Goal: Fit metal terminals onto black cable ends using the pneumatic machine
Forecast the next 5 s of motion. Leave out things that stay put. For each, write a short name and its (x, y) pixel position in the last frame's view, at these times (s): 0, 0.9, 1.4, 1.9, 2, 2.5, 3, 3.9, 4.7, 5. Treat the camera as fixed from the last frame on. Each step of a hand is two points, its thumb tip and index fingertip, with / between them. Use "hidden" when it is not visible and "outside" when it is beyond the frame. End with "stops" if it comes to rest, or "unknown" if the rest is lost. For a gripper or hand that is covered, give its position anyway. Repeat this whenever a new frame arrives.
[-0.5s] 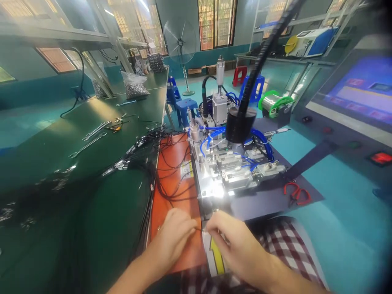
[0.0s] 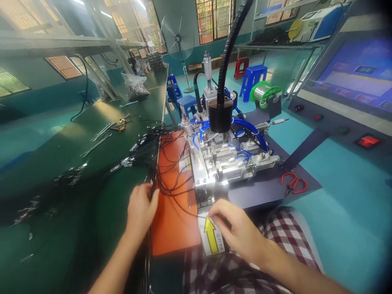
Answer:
black cable with stripped wire ends: (178, 203) (178, 195) stops
left hand: (160, 190)/(158, 187) (208, 206)/(211, 211) (208, 207)/(208, 210) (203, 207)/(206, 213) (203, 205)/(205, 215) (198, 199)/(198, 213) (204, 204)/(204, 215) (204, 205)/(204, 207) (206, 205)/(203, 208) (203, 202)/(201, 208)
right hand: (215, 216)/(210, 221) (223, 203)/(221, 201) (215, 202)/(215, 206) (211, 203)/(207, 199) (210, 202)/(208, 203) (209, 199)/(206, 197) (207, 200)/(207, 205) (205, 205)/(208, 208) (206, 206)/(212, 215) (206, 212)/(210, 223)

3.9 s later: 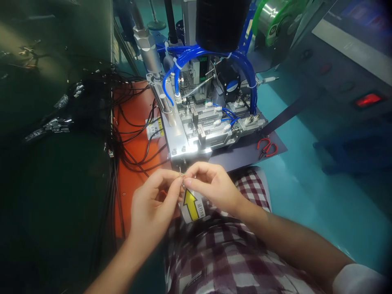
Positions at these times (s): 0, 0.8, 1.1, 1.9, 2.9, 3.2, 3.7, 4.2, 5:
left hand: (182, 180)/(182, 182) (185, 180)/(181, 184) (181, 177)/(178, 184) (182, 178)/(182, 184) (188, 187)/(184, 191) (188, 184)/(183, 189) (188, 181)/(182, 187) stops
right hand: (183, 181)/(188, 183) (184, 181)/(193, 190) (186, 187)/(191, 199) (192, 179)/(182, 174) (189, 178)/(189, 184) (190, 179)/(190, 182) (187, 181)/(188, 184) stops

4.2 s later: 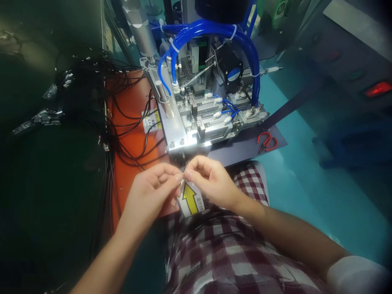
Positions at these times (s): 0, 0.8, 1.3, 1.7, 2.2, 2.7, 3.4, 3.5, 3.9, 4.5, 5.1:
left hand: (187, 175)/(181, 182) (187, 174)/(180, 183) (187, 174)/(182, 183) (191, 184)/(187, 188) (188, 182)/(184, 185) (187, 177)/(183, 182) (186, 174)/(180, 179) stops

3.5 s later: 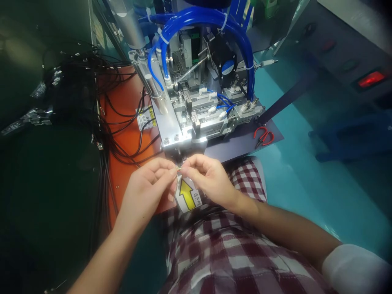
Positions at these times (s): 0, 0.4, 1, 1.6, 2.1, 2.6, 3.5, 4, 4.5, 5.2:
left hand: (180, 170)/(176, 175) (178, 170)/(175, 176) (181, 170)/(177, 177) (180, 169)/(175, 175) (179, 167)/(174, 173) (179, 170)/(176, 176) (181, 169)/(178, 177) (182, 172)/(180, 179) (183, 170)/(178, 178) (186, 170)/(184, 173)
right hand: (180, 170)/(183, 173) (182, 171)/(184, 175) (182, 170)/(184, 173) (181, 170)/(184, 174) (180, 171)/(183, 175) (180, 170)/(182, 171) (185, 166)/(188, 172) (182, 167)/(186, 173) (183, 173)/(188, 178) (188, 164)/(194, 172)

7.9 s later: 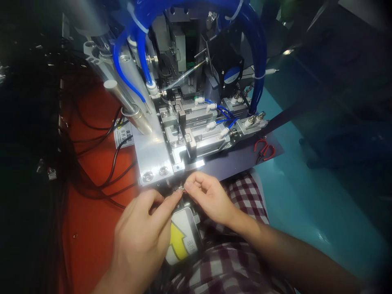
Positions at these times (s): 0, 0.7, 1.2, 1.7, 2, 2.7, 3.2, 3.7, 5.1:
right hand: (183, 185)/(190, 194) (184, 195)/(189, 197) (187, 195)/(190, 195) (189, 191)/(191, 193) (187, 192)/(190, 194) (189, 194)/(191, 194) (187, 192)/(191, 192) (190, 191)/(190, 192) (183, 184)/(187, 191)

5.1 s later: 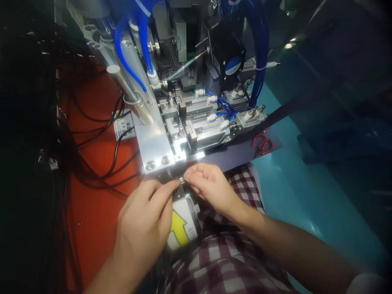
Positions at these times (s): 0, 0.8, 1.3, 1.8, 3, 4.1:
black cable with stripped wire ends: (115, 190) (111, 191) (109, 191) (110, 191) (86, 187) (113, 208)
left hand: (168, 193)/(177, 183) (160, 198)/(173, 190) (155, 199)/(172, 190) (157, 198)/(171, 189) (147, 193)/(147, 194) (95, 181)/(95, 178)
right hand: (183, 175)/(188, 181) (186, 172)/(190, 182) (185, 175)/(190, 184) (185, 175)/(191, 184) (183, 174)/(193, 188) (181, 176)/(193, 188)

